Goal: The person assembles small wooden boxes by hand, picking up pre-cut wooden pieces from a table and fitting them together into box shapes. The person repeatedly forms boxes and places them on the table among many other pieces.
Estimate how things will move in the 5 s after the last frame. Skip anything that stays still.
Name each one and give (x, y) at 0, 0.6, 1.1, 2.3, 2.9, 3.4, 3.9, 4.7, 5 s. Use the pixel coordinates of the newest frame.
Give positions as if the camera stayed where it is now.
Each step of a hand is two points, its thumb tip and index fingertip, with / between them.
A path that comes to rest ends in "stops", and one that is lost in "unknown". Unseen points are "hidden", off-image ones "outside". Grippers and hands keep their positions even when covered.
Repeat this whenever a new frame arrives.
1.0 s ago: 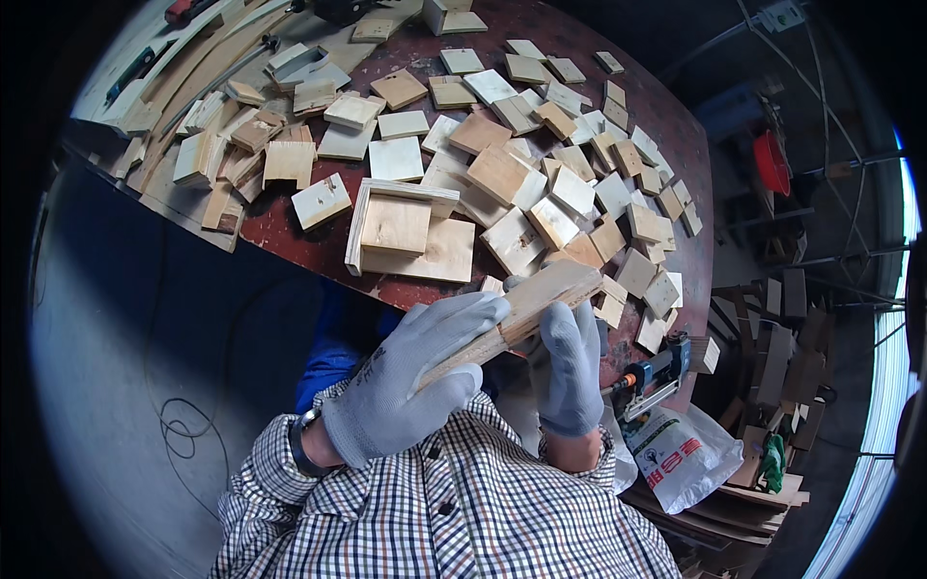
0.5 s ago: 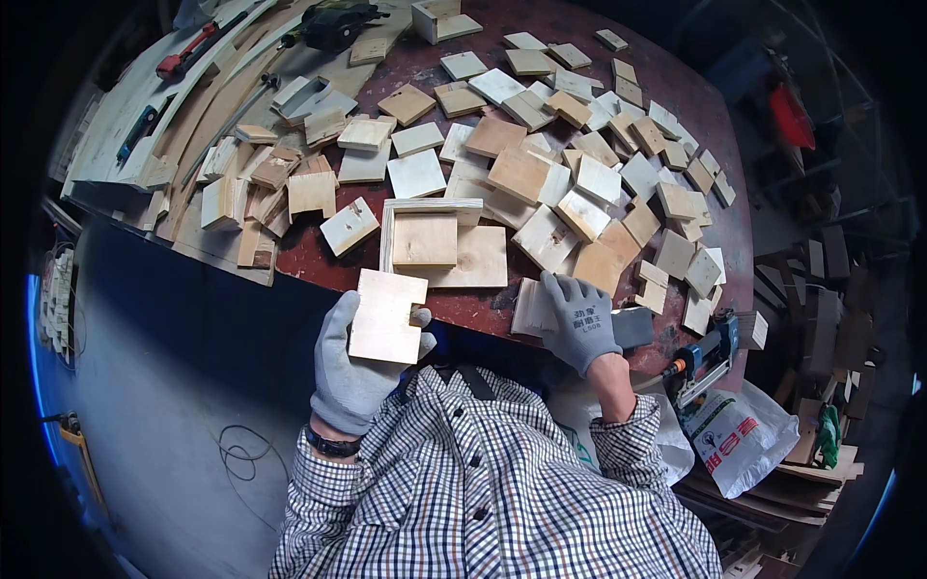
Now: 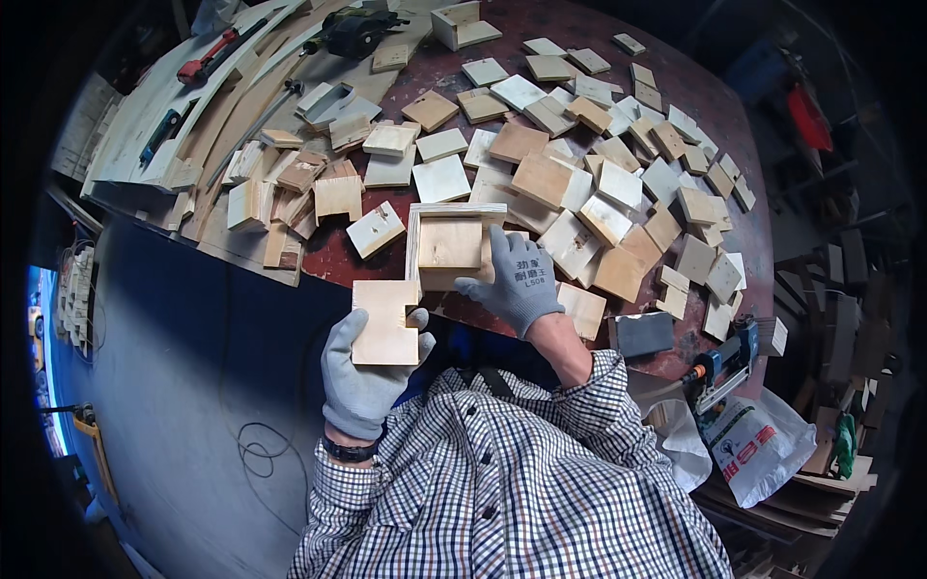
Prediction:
notched wooden block: (385, 323) (369, 334) (364, 303) (453, 244) (450, 246) (451, 244) (434, 239) (455, 247) (458, 247)
pale square wooden block: (578, 310) (578, 310) (578, 310) (578, 310) (571, 310) (570, 307) (478, 237) (461, 228) (459, 234)
tan square wooden block: (450, 243) (467, 233) (562, 248) (589, 278) stops
left hand: (354, 312)/(396, 291) (337, 326)/(377, 302) (315, 290)/(367, 268) (443, 274)/(446, 233) (440, 272)/(440, 231) (446, 272)/(437, 236) (440, 281)/(397, 211) (436, 272)/(453, 205) (419, 269)/(444, 203)
right hand: (468, 274)/(495, 228) (482, 261)/(496, 231) (599, 270)/(576, 277) (590, 326)/(631, 298) (569, 344)/(579, 313) (597, 334)/(589, 320) (506, 270)/(508, 245) (474, 270)/(492, 229) (466, 280)/(493, 238)

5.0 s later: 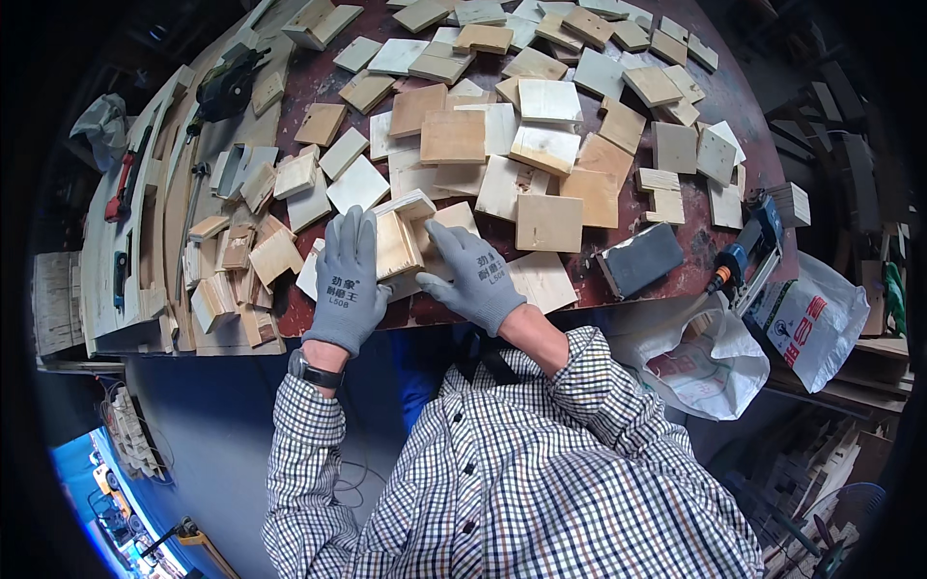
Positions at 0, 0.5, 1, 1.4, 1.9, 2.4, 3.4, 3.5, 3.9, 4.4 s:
notched wooden block: (401, 249) (396, 247) (350, 229) (508, 325) (526, 337) (543, 305) (534, 289) stops
pale square wooden block: (388, 243) (380, 246) (338, 225) (504, 311) (525, 325) (541, 294) (532, 276) stops
tan square wooden block: (549, 223) (549, 223) (549, 223) (549, 223) (549, 223) (548, 215) (608, 135) (605, 142) stops
left hand: (379, 285)/(365, 215) (366, 286)/(359, 218) (358, 256)/(324, 205) (501, 352)/(502, 310) (516, 358)/(529, 295) (536, 319)/(544, 273) (460, 295)/(426, 258) (399, 289)/(347, 255) (403, 279)/(374, 252) (402, 285)/(376, 264)
right hand: (424, 278)/(432, 223) (420, 277)/(421, 237) (425, 273)/(421, 237) (527, 299)/(516, 287) (558, 311)/(534, 300) (567, 250)/(549, 201) (570, 175)/(571, 147) (518, 216)/(517, 191) (433, 267)/(451, 237) (432, 270)/(450, 239)

